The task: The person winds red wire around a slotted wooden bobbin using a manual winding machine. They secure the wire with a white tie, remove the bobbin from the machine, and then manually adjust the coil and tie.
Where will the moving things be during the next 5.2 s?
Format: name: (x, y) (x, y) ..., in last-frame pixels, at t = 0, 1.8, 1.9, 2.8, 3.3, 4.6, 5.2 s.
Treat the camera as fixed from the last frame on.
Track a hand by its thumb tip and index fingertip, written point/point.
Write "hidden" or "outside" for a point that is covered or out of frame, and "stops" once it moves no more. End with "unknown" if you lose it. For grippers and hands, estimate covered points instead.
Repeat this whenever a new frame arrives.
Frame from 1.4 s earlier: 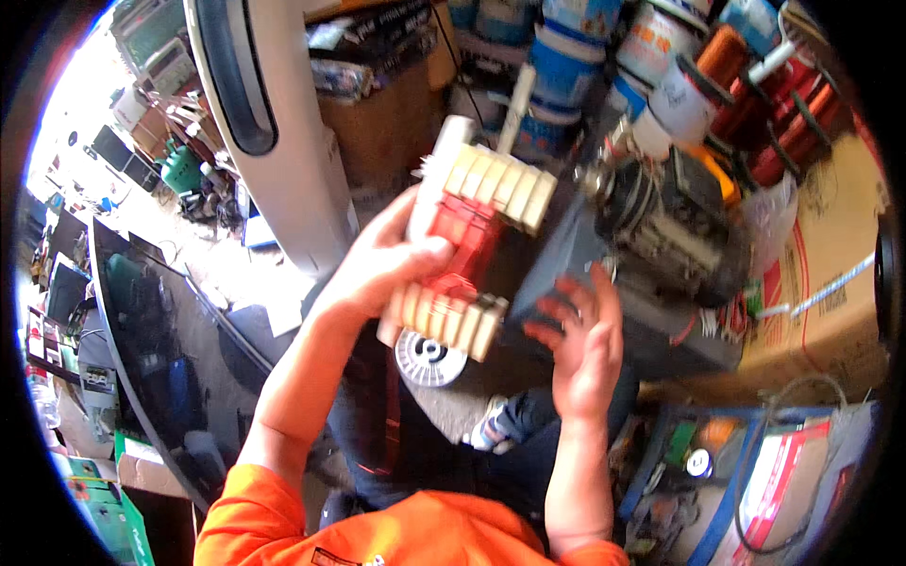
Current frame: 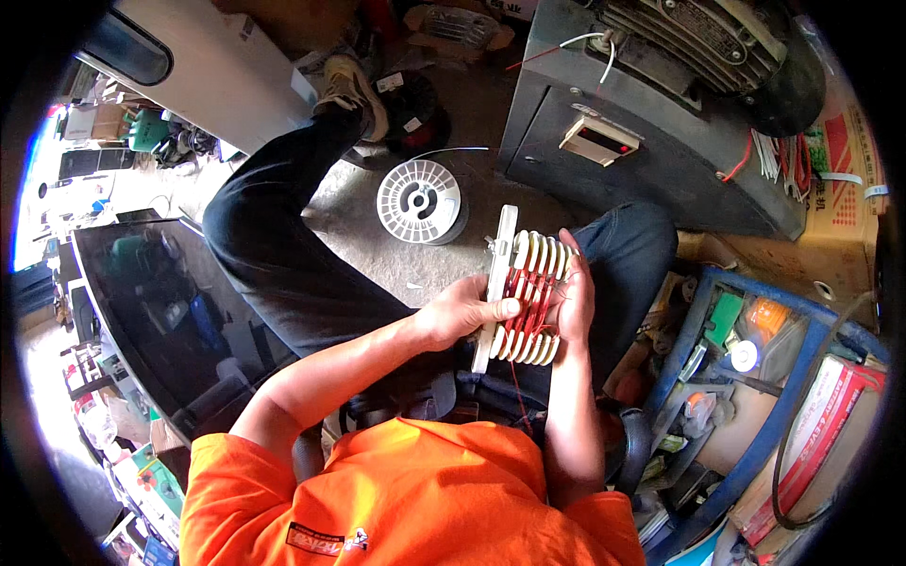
red wire coil: (529, 300) (560, 308) (566, 311) (541, 398) (555, 363) (550, 358) (572, 370)
slotted cream bobbin half: (542, 256) (556, 274) (562, 278) (591, 382) (585, 382) (802, 161) (802, 161)
slotted cream bobbin half: (525, 344) (557, 357) (561, 360) (524, 415) (523, 405) (523, 400) (532, 412)
white mounting bar: (494, 289) (419, 207) stops
left hand: (519, 305)/(525, 295) (508, 265)/(531, 194) (523, 293)/(565, 213) (564, 387)/(578, 359) (540, 386)/(577, 342) (550, 383)/(567, 348) (557, 412)/(543, 326)
right hand: (574, 257)/(562, 232) (614, 273)/(560, 263) (617, 277)/(564, 268) (626, 386)/(600, 374) (564, 394)/(601, 352) (714, 315)/(696, 330) (539, 394)/(536, 382)

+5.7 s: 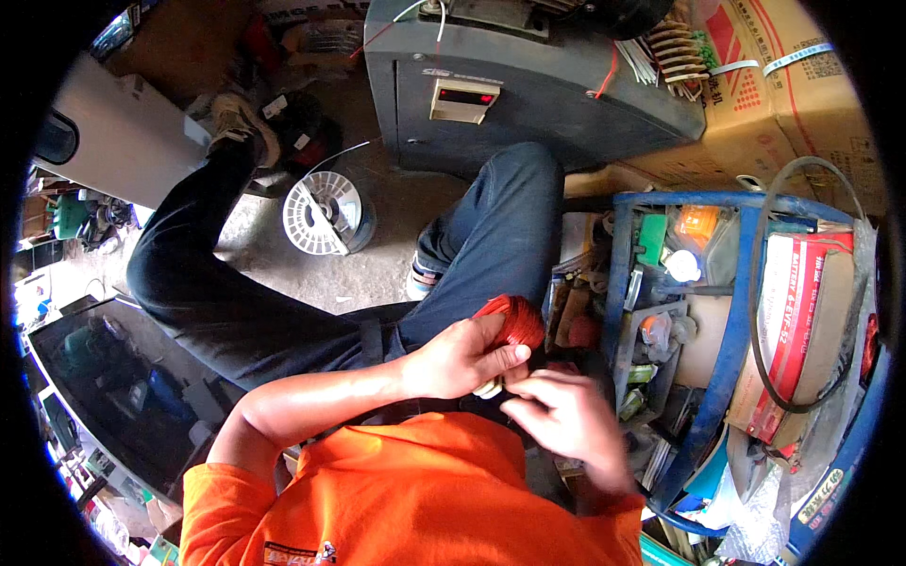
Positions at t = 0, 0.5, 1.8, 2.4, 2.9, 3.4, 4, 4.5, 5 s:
red wire coil: (508, 324) (519, 344) (517, 337) (523, 331) (516, 325) (516, 328) (499, 333) (464, 352) (475, 325)
slotted cream bobbin half: (490, 383) (462, 345) (470, 333) (468, 333) (467, 335) (464, 336) (480, 315) (494, 295) (516, 289)
left hand: (528, 353)/(516, 357) (542, 364)/(521, 375) (539, 348)/(518, 369) (540, 348)/(525, 356) (526, 370)/(524, 357) (518, 375)/(523, 360) (518, 385)/(521, 352) (460, 436)/(468, 409) (492, 358)/(489, 364)
right hand: (512, 412)/(515, 391) (608, 285)/(601, 264) (639, 282)/(616, 249) (569, 341)/(571, 316) (546, 361)/(522, 348) (527, 356)/(517, 348) (544, 371)/(542, 359) (497, 323)/(508, 284) (518, 314)/(554, 266)

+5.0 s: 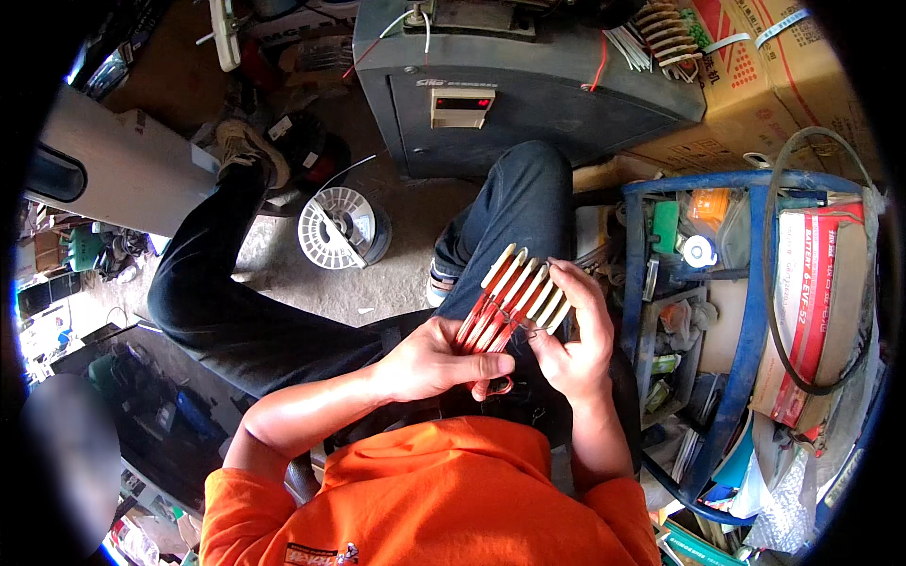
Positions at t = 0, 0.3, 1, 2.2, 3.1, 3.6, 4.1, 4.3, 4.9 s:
red wire coil: (488, 328) (477, 333) (485, 333) (453, 273) (446, 252) (445, 249) (458, 274) stops
slotted cream bobbin half: (528, 289) (514, 287) (510, 297) (659, 218) (656, 50) (642, 53) stops
left hand: (507, 360)/(506, 366) (498, 356)/(500, 365) (505, 352)/(506, 362) (462, 319)/(470, 324) (457, 291)/(464, 300) (458, 291)/(473, 295) (451, 312)/(463, 335) (466, 316)/(470, 330) (462, 319)/(469, 333)
right hand: (530, 314)/(561, 264) (520, 323)/(542, 270) (516, 337)/(538, 280) (668, 259)/(683, 207) (704, 38)/(698, 39) (730, 65)/(738, 60) (465, 260)/(468, 196) (466, 245)/(468, 214) (485, 295)/(493, 282)

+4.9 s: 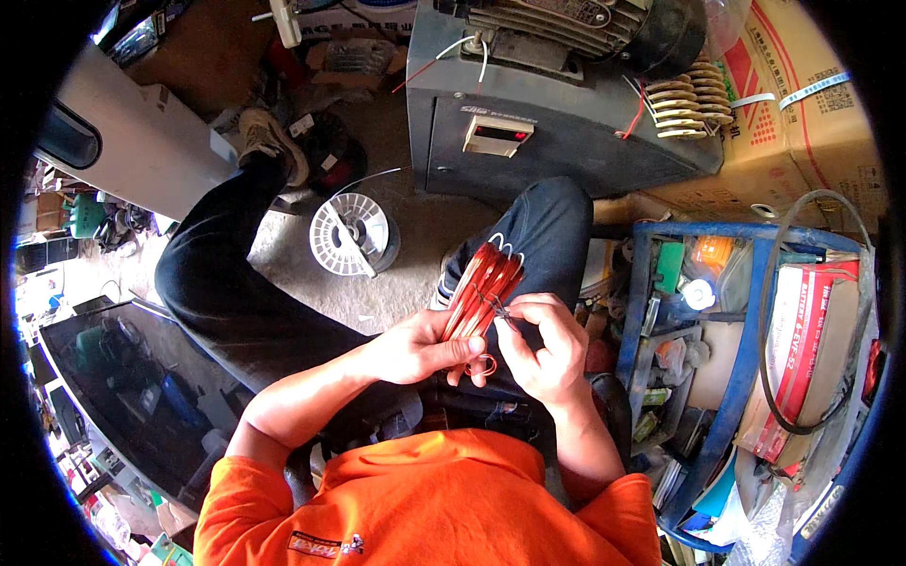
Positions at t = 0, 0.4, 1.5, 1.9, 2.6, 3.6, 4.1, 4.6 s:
left hand: (481, 343)/(485, 357) (483, 349)/(481, 366) (489, 346)/(482, 368) (491, 354)/(481, 378) (490, 356)/(473, 379) (492, 351)/(477, 360) (491, 366)/(473, 364) (487, 355)/(488, 355)
right hand: (504, 323)/(515, 312) (528, 302)/(541, 292) (521, 315)/(527, 302) (538, 298)/(548, 292) (520, 308)/(527, 301) (513, 297)/(518, 294) (533, 270)/(536, 269) (598, 330)/(563, 309)

